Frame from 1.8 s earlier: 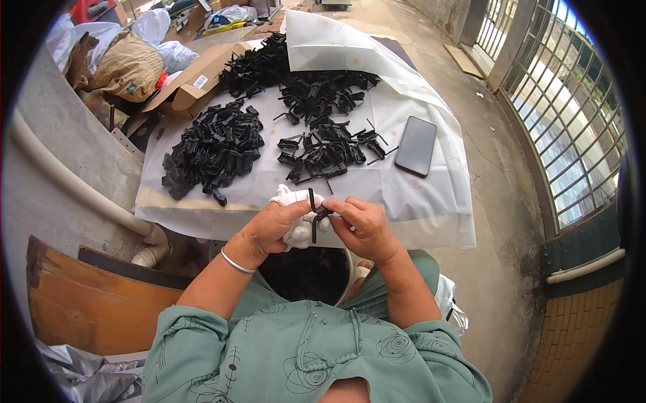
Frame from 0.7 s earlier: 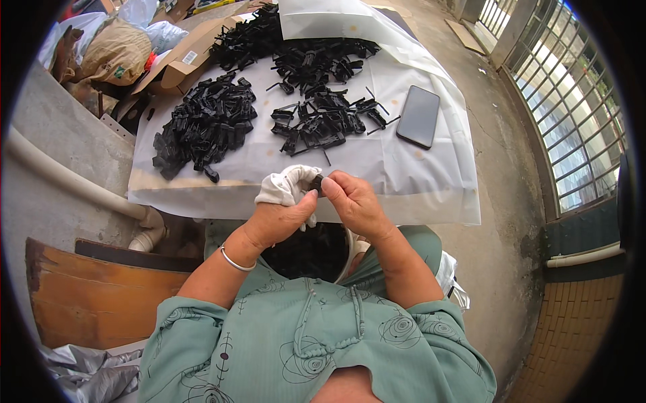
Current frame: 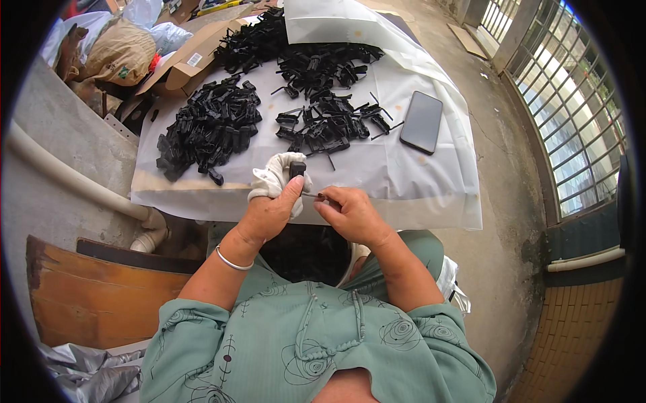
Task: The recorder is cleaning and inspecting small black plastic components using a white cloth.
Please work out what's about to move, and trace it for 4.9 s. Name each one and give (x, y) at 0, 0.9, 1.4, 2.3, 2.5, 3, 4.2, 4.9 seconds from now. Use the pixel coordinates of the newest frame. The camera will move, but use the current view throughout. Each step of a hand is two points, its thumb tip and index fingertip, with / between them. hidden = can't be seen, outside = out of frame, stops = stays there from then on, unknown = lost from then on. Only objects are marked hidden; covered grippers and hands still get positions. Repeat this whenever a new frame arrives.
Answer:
small trimming knife: (321, 197) (331, 188) (347, 183) hidden hidden hidden (314, 187) (314, 188)
black plastic clip: hidden hidden (321, 157) (314, 190) (309, 190) (311, 189) (299, 177) (301, 184)
left hand: (301, 179)/(301, 159) (294, 179)/(297, 152) (292, 166)/(304, 165) (318, 194)/(319, 177) (315, 195)/(315, 178) (314, 196)/(315, 178) (306, 186)/(302, 166) (305, 195)/(314, 185)
right hand: (320, 202)/(320, 196) (317, 183)/(325, 189) (334, 182)/(338, 180) (322, 185)/(328, 196) (318, 183)/(324, 196) (317, 184)/(319, 196) (316, 191)/(315, 193) (314, 189)/(318, 199)

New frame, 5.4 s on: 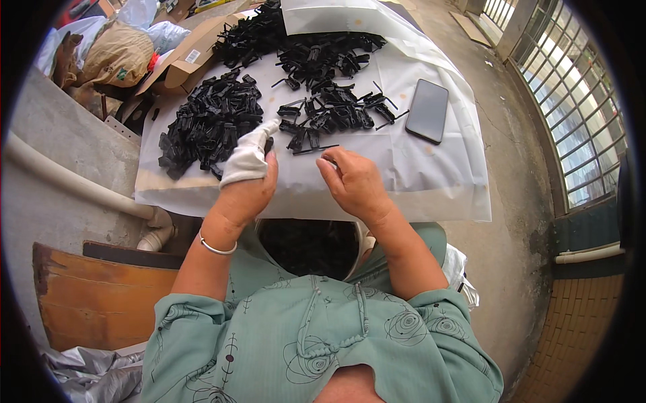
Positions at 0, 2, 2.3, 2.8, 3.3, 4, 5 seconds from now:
small trimming knife: (331, 164) hidden (325, 188) (326, 174) (332, 176) (342, 180) (348, 154)
black plastic clip: (313, 138) (313, 181) (298, 165) (309, 177) (301, 183) hidden hidden
left hand: (274, 154)/(273, 125) (315, 189)/(315, 168) (302, 172)/(304, 153) (314, 188)/(323, 171) (299, 187)/(305, 169) (302, 145)/(297, 141) (280, 136)/(294, 134)
right hand: (317, 166)/(322, 170) (318, 178)/(320, 191) (322, 193)/(324, 187) (321, 180)/(327, 188) (309, 185)/(318, 198) (330, 177)/(338, 177) (337, 158)/(344, 141)

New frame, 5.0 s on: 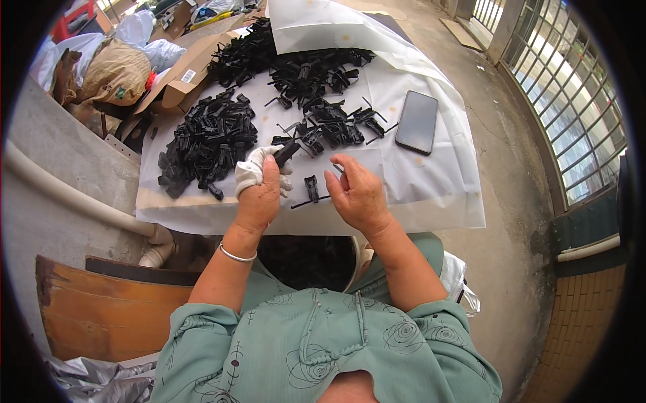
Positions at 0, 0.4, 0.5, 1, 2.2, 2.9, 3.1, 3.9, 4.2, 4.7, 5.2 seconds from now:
small trimming knife: (339, 170) (337, 184) (335, 186) (329, 199) hidden (335, 194) (318, 197) hidden hidden hidden hidden
black plastic clip: (286, 153) (313, 181) (311, 174) (316, 186) (312, 195) (310, 194) (305, 190) hidden hidden hidden hidden
left hand: (273, 155)/(286, 153) (300, 183)/(292, 156) (310, 194)/(298, 159) (310, 192)/(315, 174) (318, 200)/(317, 180) (311, 202)/(321, 186) (308, 198)/(317, 185) (279, 182)/(276, 167) (312, 190)/(301, 173) (320, 207)/(323, 186) (316, 202)/(313, 182)
right hand: (329, 175)/(335, 158) (324, 182)/(328, 193) (321, 185)/(326, 201) (314, 200)/(330, 204) (320, 192)/(323, 204) (319, 197)/(324, 197) (321, 197)/(324, 204) (333, 199)/(337, 195) (330, 205)/(335, 202) (322, 191)/(328, 200) (318, 195)/(321, 211)

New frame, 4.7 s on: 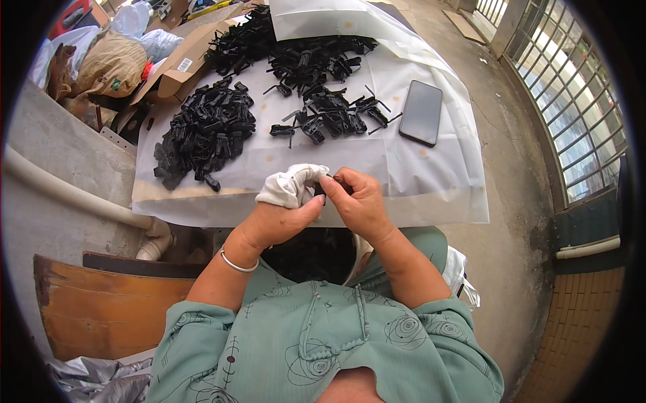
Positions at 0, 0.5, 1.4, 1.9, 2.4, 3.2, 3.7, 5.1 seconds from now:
small trimming knife: hidden hidden (312, 188) (324, 193) hidden hidden (307, 192) hidden
black plastic clip: (320, 187) (314, 184) (293, 167) (292, 172) (303, 185) (304, 187) (257, 157) hidden
black plastic clip: (283, 131) (283, 131) (283, 131) (283, 131) (283, 131) (283, 131) (283, 131) (317, 172)
left hand: (321, 198)/(325, 176) (318, 193)/(314, 172) (300, 175)/(296, 156) (295, 180)/(300, 155) (307, 195)/(314, 181) (307, 196)/(317, 182) (263, 165)/(263, 138) (314, 189)/(309, 167)
right hand: (323, 181)/(330, 190) (320, 185)/(322, 202) (322, 190)/(322, 189) (325, 198)/(326, 193) (315, 192)/(324, 199) (312, 188)/(315, 200) (308, 189)/(313, 204) (317, 193)/(319, 204)

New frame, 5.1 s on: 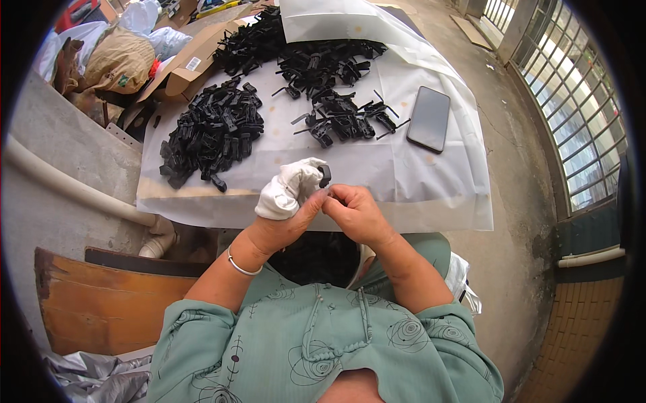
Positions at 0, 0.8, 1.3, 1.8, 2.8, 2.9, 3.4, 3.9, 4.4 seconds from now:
small trimming knife: hidden (346, 189) hidden hidden (321, 192) (320, 194) (317, 193) (314, 193) (349, 189)
black plastic clip: (324, 176) (326, 192) (321, 189) (320, 194) (304, 193) (304, 192) (304, 194) hidden hidden
left hand: (320, 193)/(316, 171) (324, 201)/(328, 186) (320, 200)/(319, 179) (318, 206)/(322, 184) (309, 208)/(318, 192) (308, 207)/(316, 191) (306, 204)/(312, 189) (312, 139)/(316, 110) (312, 148)/(315, 133)
right hand: (323, 197)/(325, 207) (331, 189)/(337, 197) (327, 191)/(335, 202) (323, 191)/(329, 204) (318, 200)/(323, 197) (318, 199)/(323, 198) (309, 195)/(316, 205) (318, 193)/(324, 200) (339, 183)/(344, 182)

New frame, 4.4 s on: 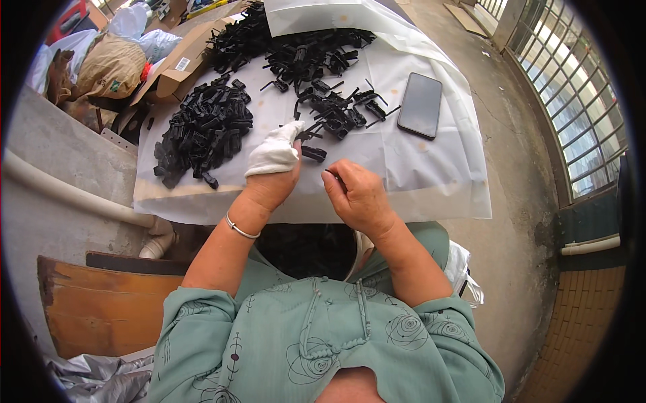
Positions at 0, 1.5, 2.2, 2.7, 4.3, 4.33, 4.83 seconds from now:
small trimming knife: (338, 180) (318, 182) (317, 199) hidden (309, 186) (308, 188) hidden
black plastic clip: (305, 135) (300, 168) (300, 177) (304, 185) (293, 182) (293, 181) (255, 147)
left hand: (300, 140)/(302, 125) (312, 178)/(311, 157) (299, 184)/(297, 164) (304, 193)/(305, 173) (298, 198)/(309, 183) (297, 196)/(308, 181) (259, 160)/(259, 131)
right hand: (328, 174)/(333, 173) (313, 192)/(320, 197) (303, 202)/(314, 203) (309, 188)/(318, 197) (309, 191)/(315, 200) (308, 190)/(314, 201) (305, 177)/(313, 178)

